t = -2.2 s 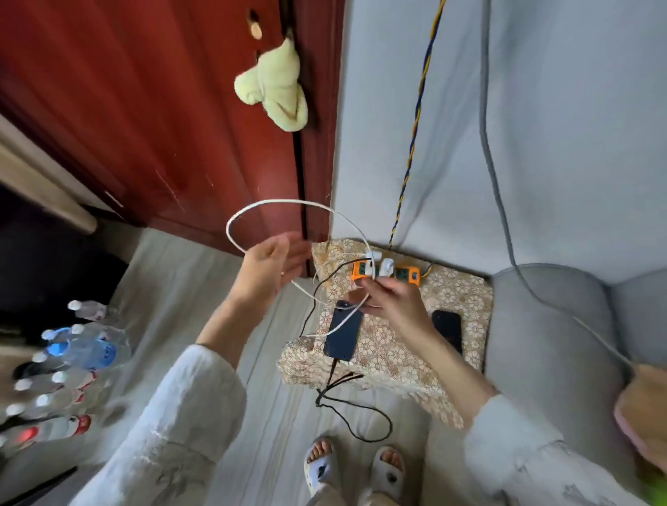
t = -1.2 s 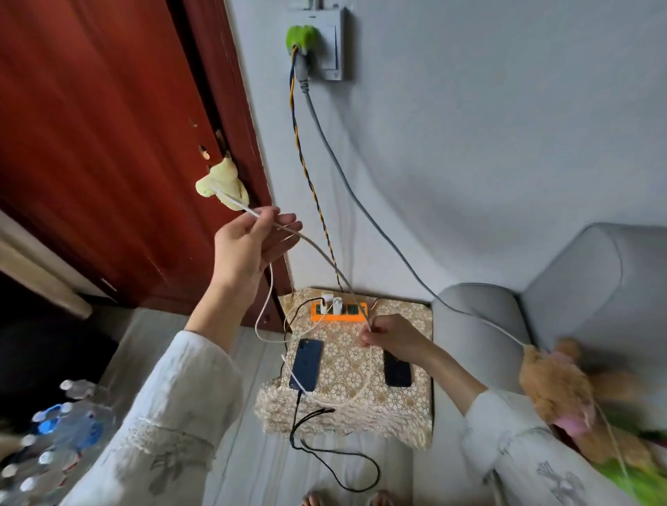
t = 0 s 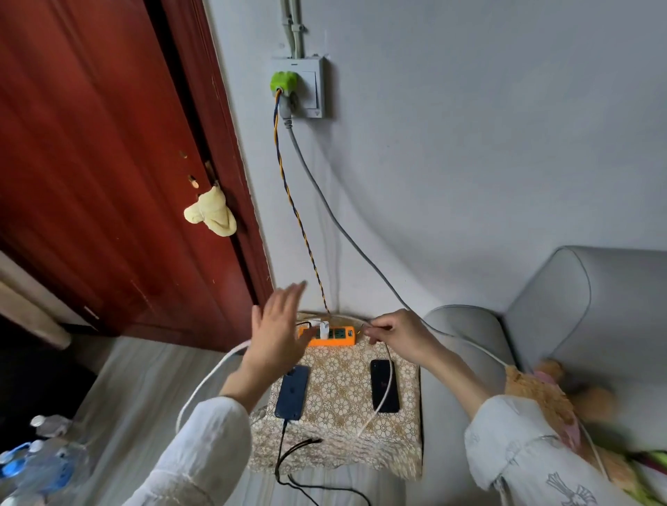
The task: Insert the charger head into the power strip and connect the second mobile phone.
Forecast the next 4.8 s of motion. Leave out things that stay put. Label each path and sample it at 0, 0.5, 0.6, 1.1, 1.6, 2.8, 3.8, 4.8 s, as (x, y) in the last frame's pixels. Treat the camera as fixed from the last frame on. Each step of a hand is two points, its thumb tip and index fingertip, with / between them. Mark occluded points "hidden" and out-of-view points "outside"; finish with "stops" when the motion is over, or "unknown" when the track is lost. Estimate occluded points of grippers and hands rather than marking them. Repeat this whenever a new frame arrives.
black phone with red spider case: (385, 385) (385, 385) (385, 385) (385, 385) (386, 376) (360, 384) (345, 383) (333, 393)
white charging cable: (235, 351) (302, 322) (302, 327) (327, 347) (317, 377) (250, 432) (243, 453) (322, 503)
left hand: (314, 325)/(303, 281) (299, 330)/(308, 345) (309, 342)/(314, 346) (319, 346)/(327, 352) (315, 376)/(323, 373) (329, 383)/(330, 380) (315, 393)/(312, 407) (275, 423)/(285, 392)
right hand: (363, 331)/(362, 341) (386, 341)/(385, 346) (381, 342)/(381, 345) (378, 347)/(374, 346) (381, 364)/(383, 348) (349, 356)/(354, 370) (329, 366)/(335, 376) (310, 390)/(340, 381)

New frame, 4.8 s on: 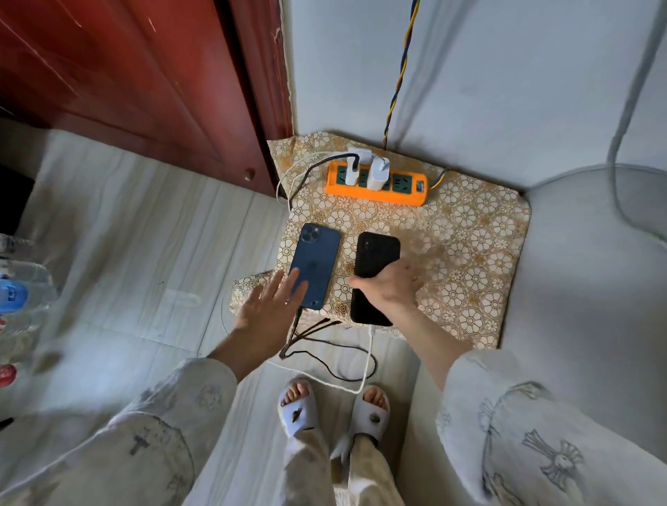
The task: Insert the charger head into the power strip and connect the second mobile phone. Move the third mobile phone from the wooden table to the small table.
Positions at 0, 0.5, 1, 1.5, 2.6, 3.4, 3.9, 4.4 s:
black phone with red spider case: (374, 275) (354, 272) (352, 273) (361, 257) stops
left hand: (284, 316)/(302, 272) (291, 318)/(309, 275) (293, 318)/(311, 272) (126, 439)/(108, 376) unknown
right hand: (345, 275)/(394, 266) (338, 271)/(383, 260) (349, 275)/(368, 264) (231, 382)/(245, 339) unknown

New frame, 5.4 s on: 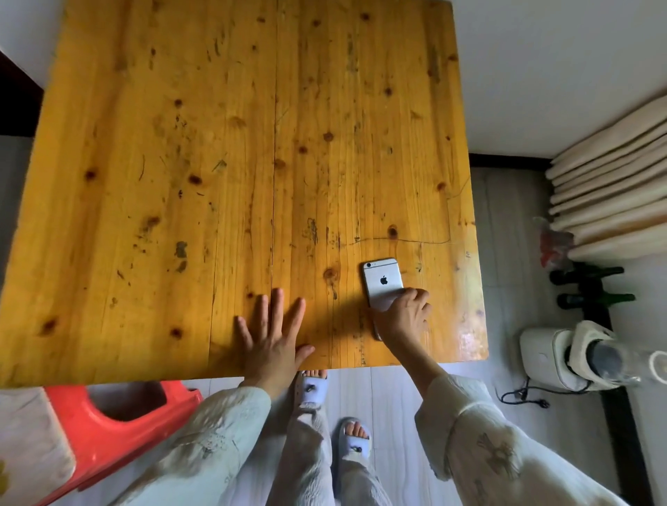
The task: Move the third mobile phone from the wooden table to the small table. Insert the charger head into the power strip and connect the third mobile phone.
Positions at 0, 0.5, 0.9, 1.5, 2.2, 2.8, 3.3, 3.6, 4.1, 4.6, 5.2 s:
silver iPhone: (384, 292) (396, 320) outside hidden hidden hidden hidden hidden hidden hidden hidden
left hand: (314, 340)/(300, 297) (300, 341)/(298, 298) (581, 428)/(591, 390) unknown
right hand: (370, 307)/(408, 295) (404, 319)/(405, 326) outside unknown

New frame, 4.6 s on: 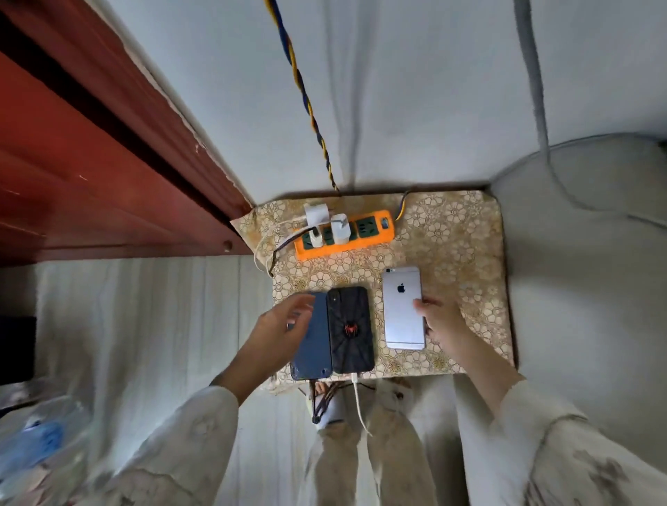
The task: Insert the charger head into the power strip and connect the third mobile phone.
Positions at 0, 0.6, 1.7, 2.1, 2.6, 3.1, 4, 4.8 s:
white charger head: (317, 214) (315, 214) (374, 194) (371, 215) (372, 216) (372, 218) (368, 220) (363, 225)
off-white charging cable: (257, 248) hidden (306, 221) (335, 198) (316, 223) (322, 222) (319, 217) (281, 264)
left hand: (308, 308)/(317, 295) (313, 212)/(302, 199) (300, 220)/(296, 222) (323, 189)/(322, 188) (302, 221)/(300, 223) (306, 219)/(306, 219) (300, 217)/(301, 216) (282, 285)/(275, 287)
right hand: (415, 305)/(410, 302) (403, 252)/(404, 238) (376, 213)/(368, 180) (367, 231)/(361, 201) (369, 234)/(363, 203) (371, 237)/(366, 203) (367, 238)/(362, 206) (364, 239)/(358, 214)

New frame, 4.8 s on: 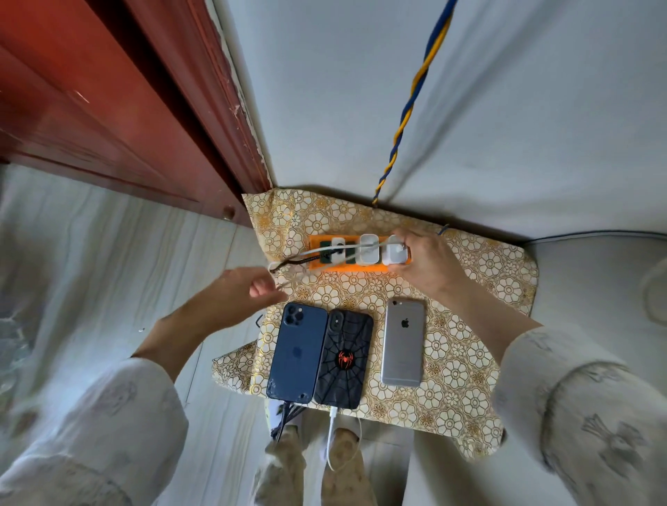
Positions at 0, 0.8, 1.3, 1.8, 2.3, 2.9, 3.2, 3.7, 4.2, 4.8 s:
silver iPhone: (404, 342) (404, 342) (404, 342) (404, 342) (404, 342) (404, 342) (404, 342) (403, 340) (404, 340) (423, 356)
off-white charging cable: (287, 262) (351, 291) (312, 297) (404, 346) (336, 365) (395, 354) (398, 334) (329, 334) (313, 346) (324, 359)
left hand: (286, 297)/(277, 297) (268, 296)/(298, 272) (304, 292)/(329, 307) (317, 368)/(328, 326) (354, 395)/(370, 398) (417, 405)/(424, 416) (450, 391)/(440, 374) (375, 362)/(374, 362) (366, 387)/(366, 383) (389, 411)/(394, 412)
right hand: (390, 267)/(392, 237) (318, 327)/(300, 336) (303, 408)/(301, 355) (396, 374)/(381, 361) (430, 420)/(401, 447) (456, 402)/(445, 394) (436, 423)/(424, 421) (408, 336)/(435, 325) (397, 337)/(421, 330) (440, 372)/(439, 363)

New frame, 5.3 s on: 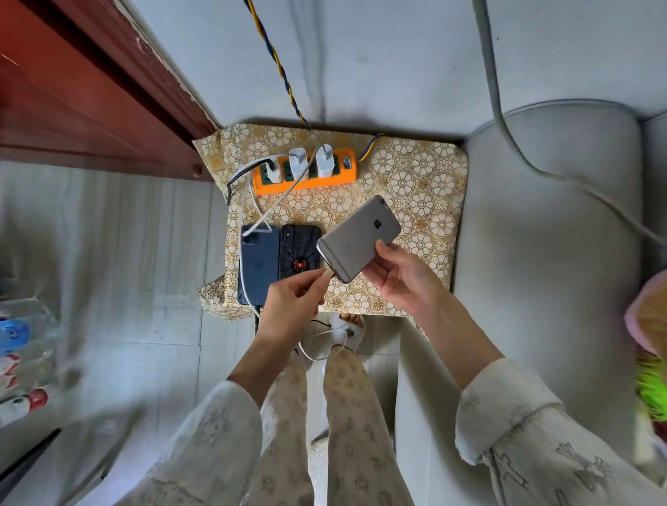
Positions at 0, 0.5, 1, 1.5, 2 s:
silver iPhone: (359, 239) (362, 244) (358, 239) (356, 269) (337, 262)
off-white charging cable: (242, 245) (230, 226) (226, 228) (245, 247) (232, 247)
left hand: (327, 271)/(332, 266) (326, 270)/(336, 263) (320, 271)/(327, 279) (298, 306)/(297, 285) (288, 309)/(290, 270)
right hand: (371, 246)/(370, 240) (372, 251)/(367, 247) (370, 248)/(374, 240) (365, 262)/(365, 261) (348, 254)/(346, 268)

